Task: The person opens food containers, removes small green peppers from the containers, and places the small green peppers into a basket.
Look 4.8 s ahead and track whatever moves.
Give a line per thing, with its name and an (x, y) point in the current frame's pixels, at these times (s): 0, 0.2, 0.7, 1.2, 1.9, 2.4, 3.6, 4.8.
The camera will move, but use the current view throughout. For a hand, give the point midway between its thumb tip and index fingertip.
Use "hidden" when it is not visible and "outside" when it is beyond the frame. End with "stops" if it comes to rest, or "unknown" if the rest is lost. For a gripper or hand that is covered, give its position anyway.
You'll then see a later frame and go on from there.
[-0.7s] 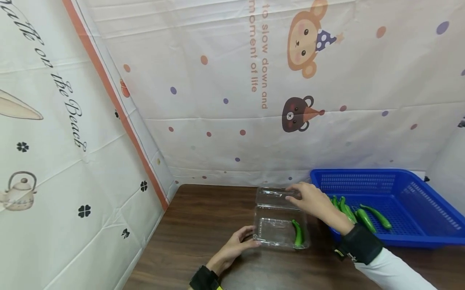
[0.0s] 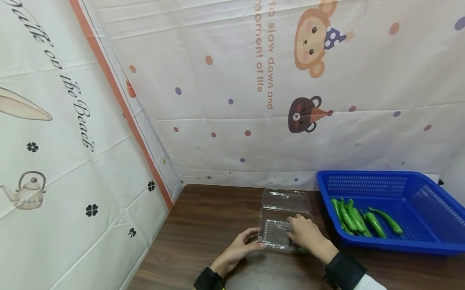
small green pepper: (294, 234) (292, 233) (286, 232) (283, 229) (289, 201) (317, 189) (371, 205) (373, 218)
right hand: (290, 231) (287, 232) (287, 234) (285, 233) (291, 206) (318, 192) (375, 208) (372, 225)

